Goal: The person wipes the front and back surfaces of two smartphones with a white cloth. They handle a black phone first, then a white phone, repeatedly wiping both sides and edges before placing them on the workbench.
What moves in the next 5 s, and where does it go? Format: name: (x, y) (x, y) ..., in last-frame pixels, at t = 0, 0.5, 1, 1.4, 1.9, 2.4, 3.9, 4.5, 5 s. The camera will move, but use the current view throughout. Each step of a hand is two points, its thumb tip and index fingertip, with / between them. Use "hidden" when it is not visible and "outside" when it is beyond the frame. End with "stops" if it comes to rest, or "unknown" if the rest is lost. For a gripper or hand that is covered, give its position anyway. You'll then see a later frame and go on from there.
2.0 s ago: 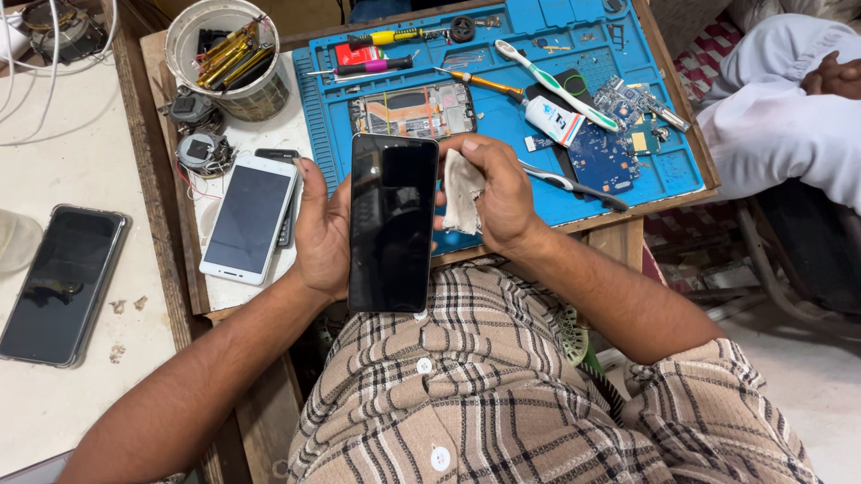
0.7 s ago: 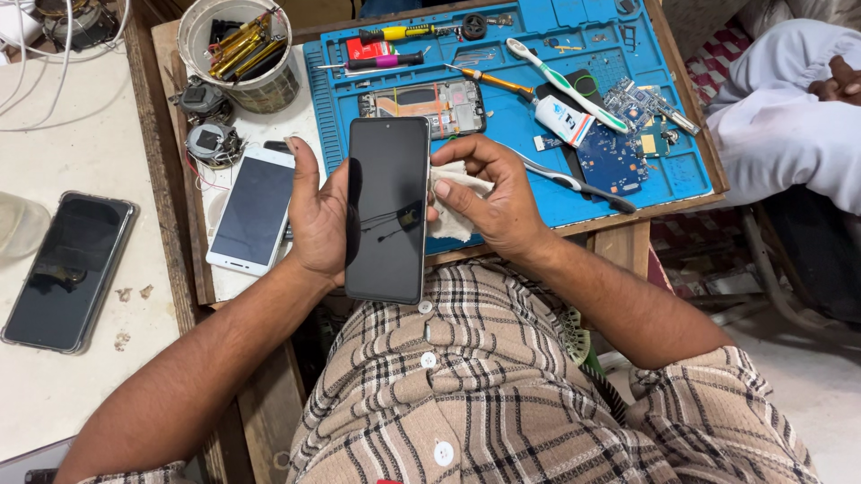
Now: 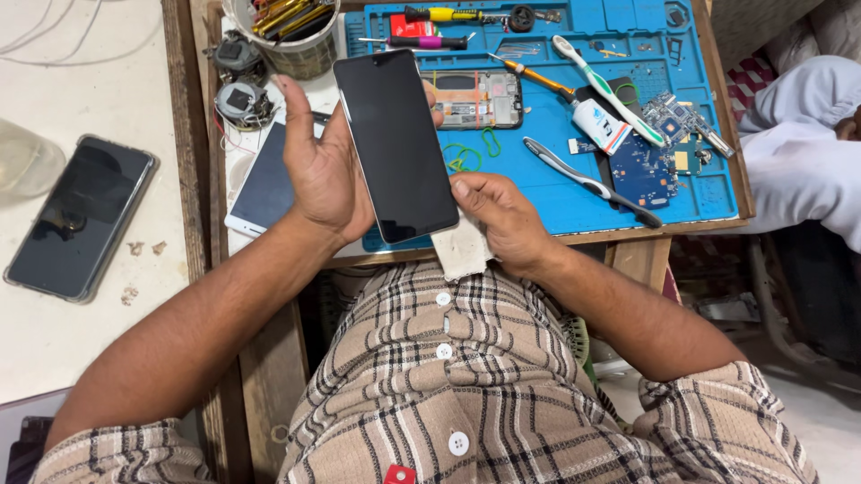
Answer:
smartphone with black screen and cream back: (397, 145) (399, 148) (409, 150) (408, 152) (395, 148) (408, 142) (463, 121) (470, 132) (477, 107)
white cloth: (461, 247) (468, 248) (469, 244) (467, 246) (475, 233) (467, 232) (521, 171) (521, 177) (548, 160)
left hand: (271, 80)/(408, 79) (308, 86)/(400, 67) (339, 86)/(426, 93) (334, 88)/(425, 97) (319, 106)/(339, 63) (393, 175)/(343, 32) (384, 131)/(413, 77) (424, 156)/(427, 90) (391, 111)/(406, 66)
right hand: (457, 186)/(427, 200) (462, 180)/(435, 199) (466, 173)/(434, 197) (465, 175)/(432, 198) (461, 170)/(440, 189) (444, 241)/(425, 172) (482, 195)/(512, 68) (485, 203)/(494, 74) (510, 171)/(546, 62)

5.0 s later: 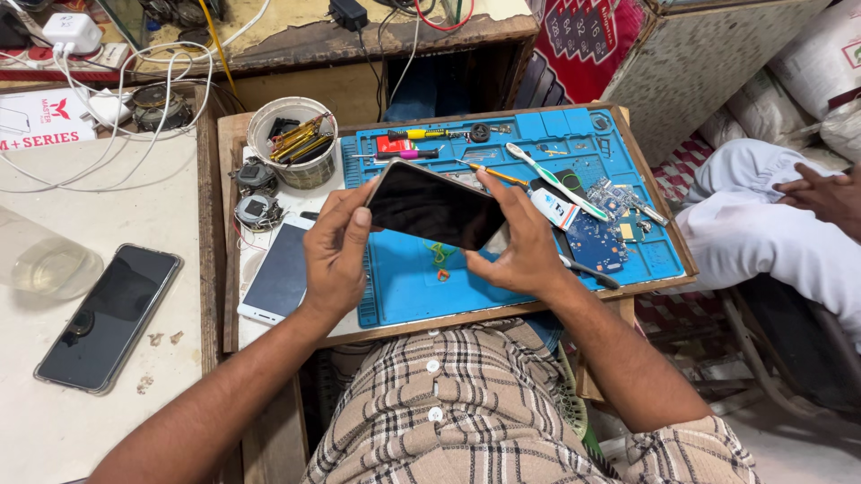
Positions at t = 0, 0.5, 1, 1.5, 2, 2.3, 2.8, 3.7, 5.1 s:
smartphone with black screen and cream back: (435, 206) (420, 221) (419, 229) (420, 206) (408, 210) (381, 234) (368, 250) (357, 224) (388, 239)
white cloth: (496, 241) (484, 275) (485, 265) (485, 256) (479, 282) (475, 297) (468, 324) (442, 321) (420, 280)
left hand: (368, 214)/(377, 181) (347, 195)/(364, 176) (359, 203)/(364, 166) (350, 220)/(349, 163) (396, 228)/(347, 156) (376, 237)/(372, 173) (338, 259)/(409, 204) (327, 227)/(379, 176) (391, 249)/(395, 201)
right hand: (470, 251)/(482, 171) (446, 280)/(464, 214) (437, 293)/(454, 232) (443, 278)/(463, 192) (428, 276)/(435, 225) (417, 304)/(405, 282) (442, 299)/(443, 266) (458, 324)/(448, 315) (417, 358)/(413, 266)

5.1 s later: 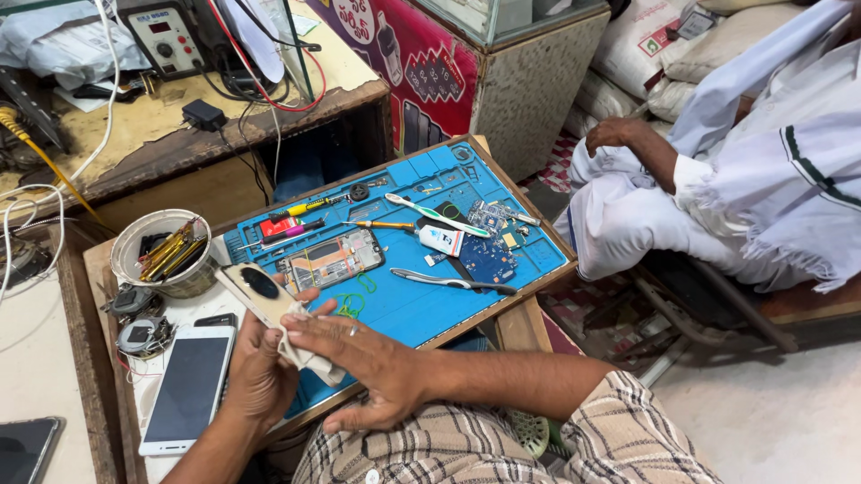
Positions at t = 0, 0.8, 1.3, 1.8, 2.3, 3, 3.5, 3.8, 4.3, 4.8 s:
smartphone with black screen and cream back: (278, 319) (312, 332) (320, 341) (280, 331) (295, 327) (295, 324) (294, 331) (286, 331) (287, 325) (289, 319)
white cloth: (307, 352) (302, 312) (308, 298) (304, 357) (305, 320) (306, 312) (306, 322) (301, 323) (304, 316) (305, 312)
left hand: (275, 330)/(282, 277) (306, 345)/(306, 295) (321, 348)/(328, 298) (278, 316)/(271, 280) (293, 321)/(282, 289) (310, 318)/(279, 283) (304, 323)/(277, 296) (297, 323)/(269, 299) (299, 318)/(274, 297) (299, 313)/(273, 295)
right hand: (329, 430)/(297, 340) (337, 429)/(303, 308) (343, 402)/(318, 288) (329, 403)/(303, 356) (331, 413)/(315, 320) (398, 340)/(356, 246) (451, 238)/(373, 214) (444, 243)/(368, 219) (613, 159)/(552, 115) (592, 157)/(538, 116)

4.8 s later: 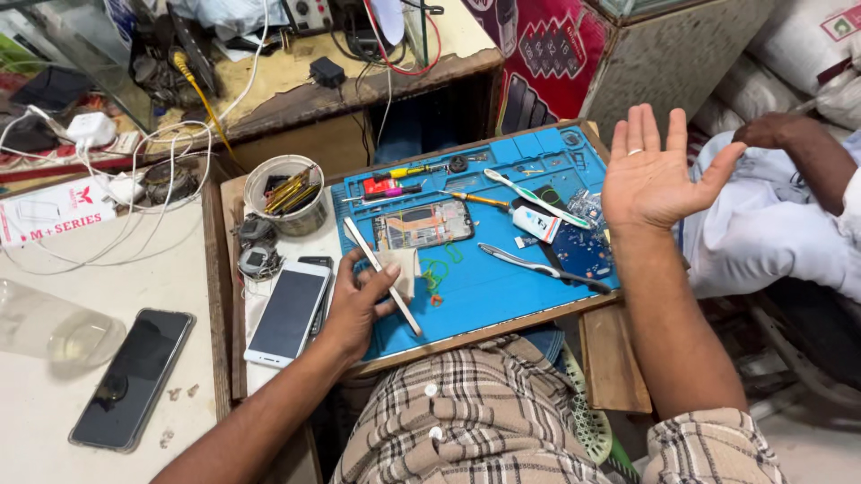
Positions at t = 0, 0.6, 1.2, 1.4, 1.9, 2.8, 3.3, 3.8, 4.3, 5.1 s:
smartphone with black screen and cream back: (382, 276) (386, 280) (388, 285) (398, 296) (397, 295) (405, 279) (384, 287) (395, 294) (393, 289) (396, 286)
white cloth: (397, 272) (402, 275) (404, 275) (414, 284) (421, 285) (364, 384) (455, 354) (552, 272) (520, 253) (518, 247)
left hand: (393, 271)/(370, 252) (396, 273)/(373, 255) (399, 282)/(374, 248) (411, 295)/(385, 245) (412, 296)/(383, 246) (423, 296)/(390, 253) (402, 283)/(387, 253) (410, 286)/(389, 258) (403, 281)/(398, 257) (408, 285)/(399, 256)
right hand: (738, 154)/(673, 104) (721, 155)/(662, 111) (501, 218)/(504, 167) (440, 279)/(429, 228) (430, 288)/(427, 282) (383, 377)/(346, 368) (439, 335)/(436, 331) (550, 269)/(533, 260) (547, 243)/(495, 228) (543, 244)/(489, 235)

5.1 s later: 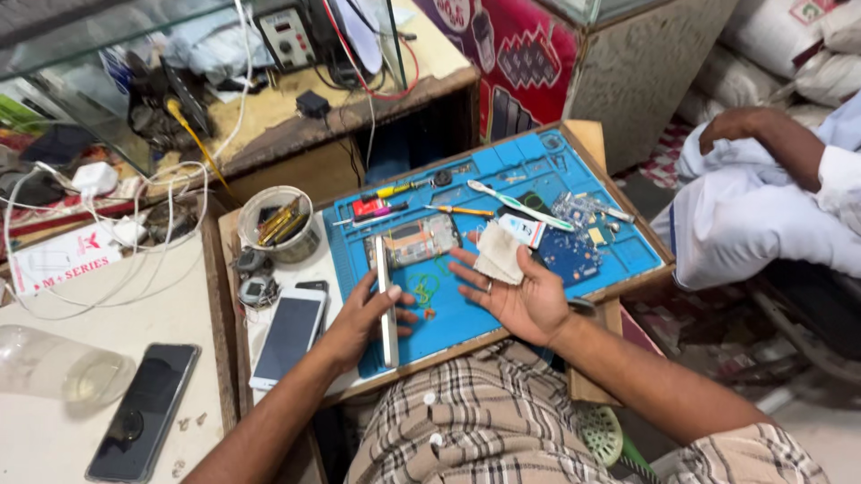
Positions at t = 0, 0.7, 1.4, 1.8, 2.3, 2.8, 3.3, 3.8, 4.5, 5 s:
smartphone with black screen and cream back: (386, 301) (386, 307) (386, 304) (383, 308) (379, 305) (380, 308) (375, 307) (373, 309) (377, 313) (378, 325)
white cloth: (499, 253) (500, 261) (510, 281) (696, 212) (676, 208) (655, 205) hidden hidden (466, 196) (365, 302)
grey and white toothbrush: (512, 279) (512, 279) (512, 279) (512, 279) (512, 279) (512, 279) (512, 279) (512, 279) (512, 279) (506, 304)
wooden plank: (599, 312) (599, 312) (599, 312) (599, 312) (599, 312) (599, 312) (608, 325) (617, 330) (584, 314) (584, 314)
left hand: (397, 299)/(388, 272) (397, 296)/(390, 271) (396, 292)/(389, 269) (394, 296)/(388, 270) (387, 293)/(390, 274) (388, 295)/(391, 278) (383, 294)/(385, 275) (380, 297)/(389, 282) (380, 300)/(391, 280) (356, 304)/(392, 279)
right hand: (523, 247)/(470, 243) (524, 246)/(470, 259) (531, 263)/(483, 272) (700, 205)/(685, 199) (609, 220)/(584, 226) (653, 207)/(620, 201) (608, 213)/(591, 218) (608, 208)/(603, 208) (450, 213)/(446, 189) (387, 356)/(361, 294)

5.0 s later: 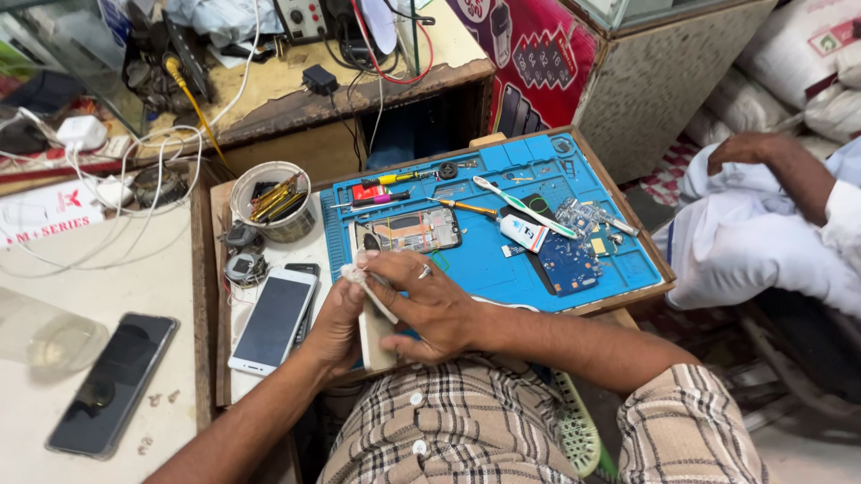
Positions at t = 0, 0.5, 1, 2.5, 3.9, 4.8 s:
smartphone with black screen and cream back: (375, 312) (380, 297) (378, 304) (350, 294) (359, 301) (340, 291)
white cloth: (366, 288) (379, 238) (382, 233) (346, 311) (363, 215) (316, 366)
grey and white toothbrush: (518, 307) (534, 267) (533, 263) (525, 258) stops
left hand: (356, 289)/(393, 265) (384, 290)/(398, 272) (387, 296)/(394, 267) (304, 261)/(383, 269) (315, 260)/(386, 258) (285, 248)/(371, 233)
right hand: (382, 345)/(363, 279) (398, 272)/(376, 226) (405, 253)/(386, 232) (367, 382)/(344, 310) (385, 373)/(373, 231) (372, 417)/(327, 372)

